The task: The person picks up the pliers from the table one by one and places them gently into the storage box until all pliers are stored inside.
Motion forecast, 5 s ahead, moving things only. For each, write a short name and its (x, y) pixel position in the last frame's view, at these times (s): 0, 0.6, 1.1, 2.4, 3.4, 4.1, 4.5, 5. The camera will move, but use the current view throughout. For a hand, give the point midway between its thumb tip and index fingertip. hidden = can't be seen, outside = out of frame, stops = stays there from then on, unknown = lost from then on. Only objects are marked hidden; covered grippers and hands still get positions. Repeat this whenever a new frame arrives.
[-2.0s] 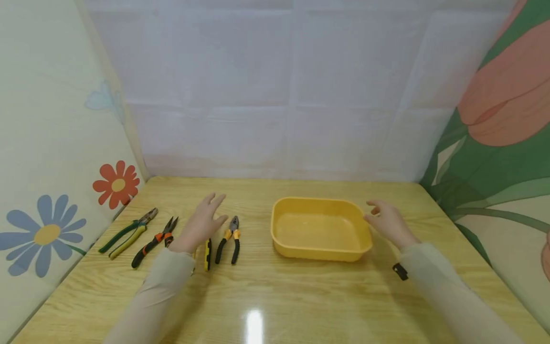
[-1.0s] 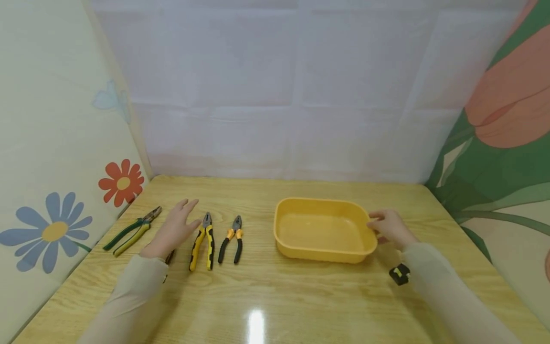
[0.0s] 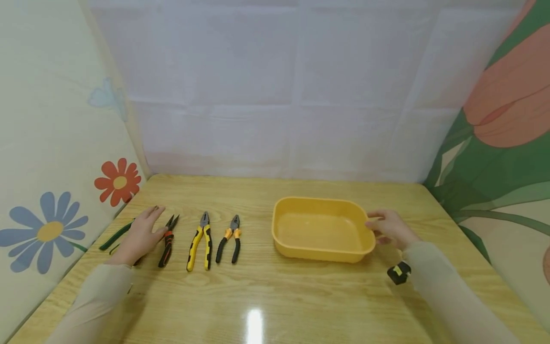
green and yellow handled pliers: (127, 226) (127, 226) (127, 226) (138, 222) (133, 219) (136, 211) (143, 215) (151, 217)
left hand: (167, 219) (153, 222) (144, 225) (145, 227) (142, 229) (150, 219) (153, 223) (160, 226)

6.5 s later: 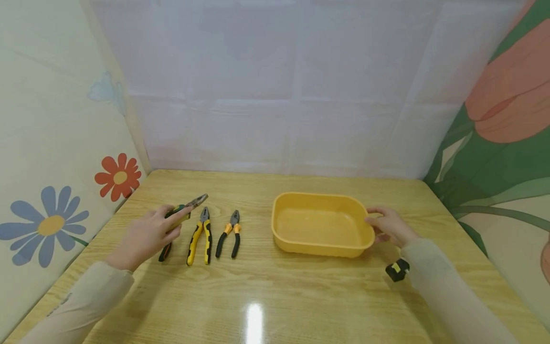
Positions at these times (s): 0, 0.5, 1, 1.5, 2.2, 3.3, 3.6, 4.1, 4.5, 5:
green and yellow handled pliers: (183, 208) (197, 215) (202, 214) (211, 217) (223, 217) (240, 218) (246, 217) (253, 217) (260, 216) (271, 215)
left hand: (187, 220) (204, 225) (210, 227) (214, 229) (229, 229) (245, 229) (250, 229) (259, 228) (265, 227) (276, 227)

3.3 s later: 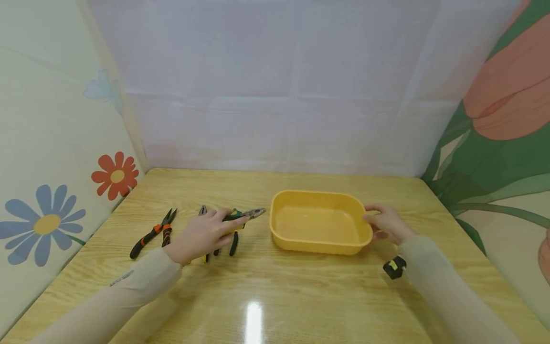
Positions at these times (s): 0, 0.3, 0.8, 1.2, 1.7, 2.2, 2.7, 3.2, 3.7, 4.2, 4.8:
green and yellow handled pliers: (238, 216) (244, 215) (251, 215) (258, 214) (269, 213) (278, 214) (287, 214) (296, 215) (306, 216) (312, 216) (321, 218)
left hand: (243, 228) (248, 228) (257, 227) (264, 225) (275, 225) (285, 226) (295, 227) (303, 228) (313, 227) (320, 228) (330, 230)

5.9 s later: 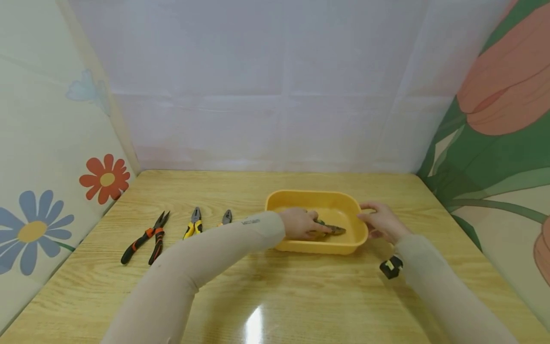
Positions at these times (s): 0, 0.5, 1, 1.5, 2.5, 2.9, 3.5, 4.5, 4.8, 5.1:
left hand: (328, 238) (327, 240) (319, 228) (307, 220) (283, 223) (269, 225) (249, 225) (223, 226) (217, 227) (211, 228)

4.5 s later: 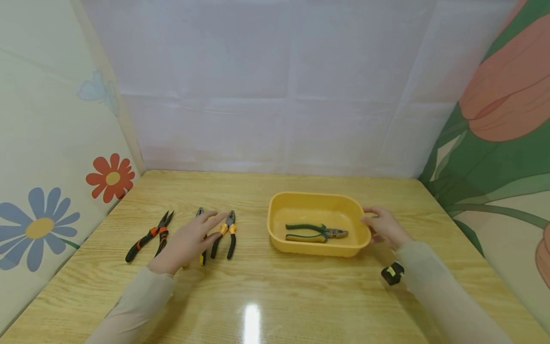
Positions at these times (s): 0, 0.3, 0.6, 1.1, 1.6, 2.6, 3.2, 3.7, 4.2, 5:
left hand: (227, 226) (221, 227) (215, 228) (204, 229) (192, 231) (179, 237) (173, 243) (169, 243) (171, 238) (172, 236)

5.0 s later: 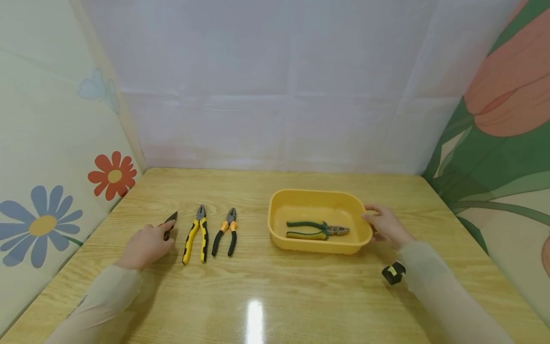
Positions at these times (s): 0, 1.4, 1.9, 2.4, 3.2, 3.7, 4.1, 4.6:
black and red needle-nose pliers: (165, 227) (185, 216) (196, 217) (214, 218) (232, 218) (241, 220) (247, 220) (253, 220)
left hand: (173, 233) (192, 227) (204, 228) (219, 231) (238, 230) (247, 231) (252, 232) (259, 234)

